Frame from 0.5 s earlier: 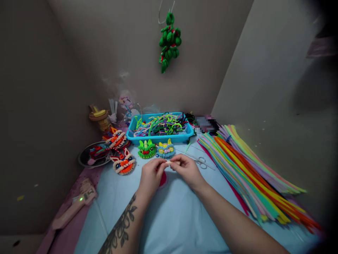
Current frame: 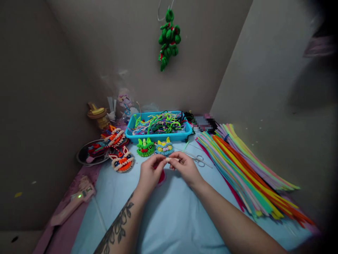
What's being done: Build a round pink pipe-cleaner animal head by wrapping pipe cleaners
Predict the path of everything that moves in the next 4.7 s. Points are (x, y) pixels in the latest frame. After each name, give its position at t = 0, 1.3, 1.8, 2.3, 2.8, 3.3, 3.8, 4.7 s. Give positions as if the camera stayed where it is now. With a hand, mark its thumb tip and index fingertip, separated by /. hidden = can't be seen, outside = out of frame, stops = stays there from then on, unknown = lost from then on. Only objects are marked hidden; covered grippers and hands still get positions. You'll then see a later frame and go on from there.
left hand: (167, 161)/(167, 160) (168, 162)/(168, 165) (167, 161)/(167, 161) (166, 161)/(165, 160) (169, 162)/(168, 164) (167, 161)/(166, 161) (166, 161)/(166, 159) (167, 161)/(166, 168)

